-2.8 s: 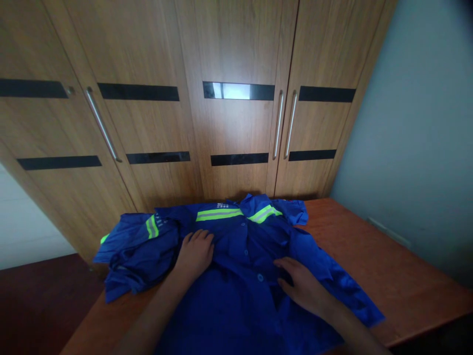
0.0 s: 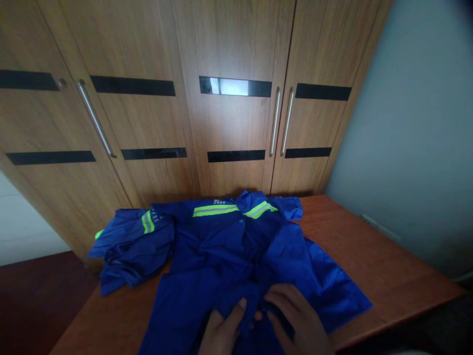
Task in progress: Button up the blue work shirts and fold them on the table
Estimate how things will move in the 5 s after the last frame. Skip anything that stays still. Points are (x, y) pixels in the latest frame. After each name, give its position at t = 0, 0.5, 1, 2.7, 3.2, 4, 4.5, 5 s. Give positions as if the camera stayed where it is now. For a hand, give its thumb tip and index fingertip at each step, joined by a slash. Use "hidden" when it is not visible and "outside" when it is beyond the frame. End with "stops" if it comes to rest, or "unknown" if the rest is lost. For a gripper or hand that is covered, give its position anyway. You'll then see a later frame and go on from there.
left hand: (246, 297)/(249, 302) (255, 306)/(250, 289) (256, 318)/(254, 301) (264, 305)/(264, 322) unknown
right hand: (276, 312)/(263, 299) (272, 295)/(267, 291) (268, 299)/(262, 301) (274, 301)/(264, 297) (268, 330)/(272, 339) (287, 293)/(280, 283) (284, 285)/(286, 293) (270, 266)/(266, 270)

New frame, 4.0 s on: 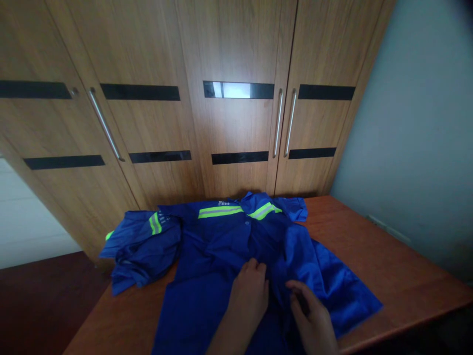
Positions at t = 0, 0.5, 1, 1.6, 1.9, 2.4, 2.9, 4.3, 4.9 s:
left hand: (262, 281)/(267, 274) (255, 283)/(265, 281) (255, 278)/(266, 277) (258, 280)/(266, 280) (258, 282)/(267, 282) (256, 284)/(265, 282) (258, 279)/(263, 275) (263, 271)/(264, 273) (261, 272)/(266, 275)
right hand: (293, 294)/(286, 284) (290, 286)/(292, 294) (276, 267)/(272, 271) (300, 262)/(302, 255) (290, 239)/(289, 245) (275, 242)/(274, 236) (279, 284)/(273, 267) (287, 260)/(286, 263) (270, 276)/(266, 269)

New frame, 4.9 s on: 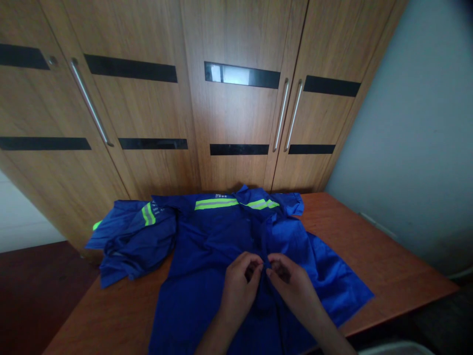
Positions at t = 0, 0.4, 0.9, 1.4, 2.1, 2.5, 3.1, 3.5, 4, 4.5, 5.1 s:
left hand: (260, 266)/(265, 268) (260, 267)/(268, 269) (262, 267)/(257, 267) (260, 274)/(264, 265) (260, 268)/(261, 264) (258, 266)/(260, 265) (251, 249)/(255, 249) (252, 239)/(255, 234) (255, 232)/(252, 228) (251, 235)/(254, 233) (249, 236)/(256, 233)
right hand: (269, 270)/(265, 262) (268, 279)/(260, 261) (262, 292)/(254, 261) (272, 270)/(267, 273) (267, 265)/(268, 271) (277, 266)/(272, 271) (260, 244)/(258, 241) (270, 238)/(265, 234) (264, 234)/(262, 234) (263, 234)/(259, 230) (261, 235)/(256, 231)

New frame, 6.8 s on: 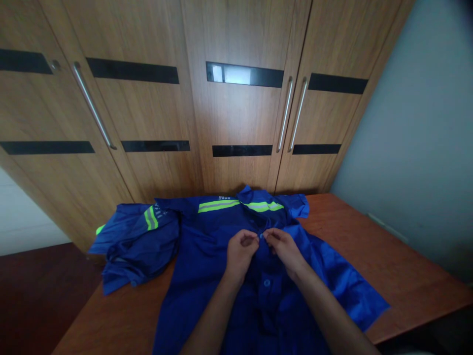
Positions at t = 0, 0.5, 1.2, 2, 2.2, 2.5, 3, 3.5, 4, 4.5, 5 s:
left hand: (260, 240)/(258, 239) (263, 248)/(265, 248) (262, 251)/(265, 254) (255, 227)/(259, 224) (254, 229)/(255, 229) (253, 228)/(254, 229) (246, 222)/(250, 223) (251, 228)/(256, 227) (250, 226)/(254, 225) (253, 227)/(253, 227) (253, 229)/(253, 228)
right hand: (265, 234)/(263, 239) (273, 230)/(272, 230) (275, 215)/(274, 222) (269, 224)/(268, 220) (266, 220)/(263, 219) (259, 223)/(256, 221) (264, 223)/(261, 220) (259, 228)/(255, 224) (255, 230)/(252, 222) (259, 225)/(255, 225) (260, 227)/(256, 225)

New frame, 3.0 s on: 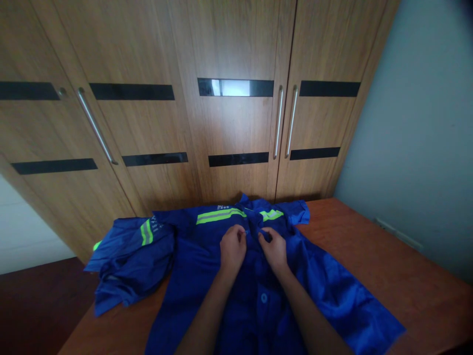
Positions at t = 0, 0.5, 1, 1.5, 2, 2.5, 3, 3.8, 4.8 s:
left hand: (243, 234)/(246, 234) (248, 239)/(252, 238) (246, 238)/(251, 237) (250, 239)/(250, 238) (250, 241)/(249, 240) (250, 242)/(250, 241) (250, 243)/(250, 241) (252, 239)/(249, 241) (250, 246)/(253, 243)
right hand: (261, 234)/(259, 231) (256, 240)/(252, 235) (252, 242)/(249, 234) (256, 237)/(252, 237) (256, 239)/(253, 237) (256, 239)/(252, 238) (257, 239)/(251, 239) (257, 240)/(252, 238) (258, 226)/(254, 222)

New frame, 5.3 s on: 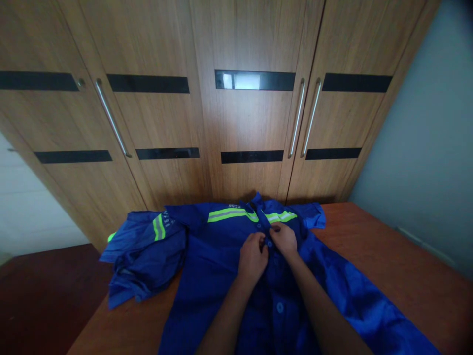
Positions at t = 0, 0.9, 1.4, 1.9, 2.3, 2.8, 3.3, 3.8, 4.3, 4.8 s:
left hand: (263, 246)/(268, 239) (257, 219)/(259, 220) (260, 223)/(262, 224) (260, 228)/(264, 228) (260, 224)/(261, 224) (258, 226)/(259, 225) (260, 226)/(260, 227) (261, 229)/(262, 228) (262, 236)/(267, 236) (262, 230)/(266, 228)
right hand: (272, 230)/(269, 227) (275, 220)/(272, 216) (268, 225)/(265, 222) (265, 230)/(263, 224) (262, 226)/(261, 223) (265, 228)/(260, 225) (267, 227)/(262, 226) (268, 224)/(265, 230) (265, 215)/(263, 217) (273, 215)/(271, 211)

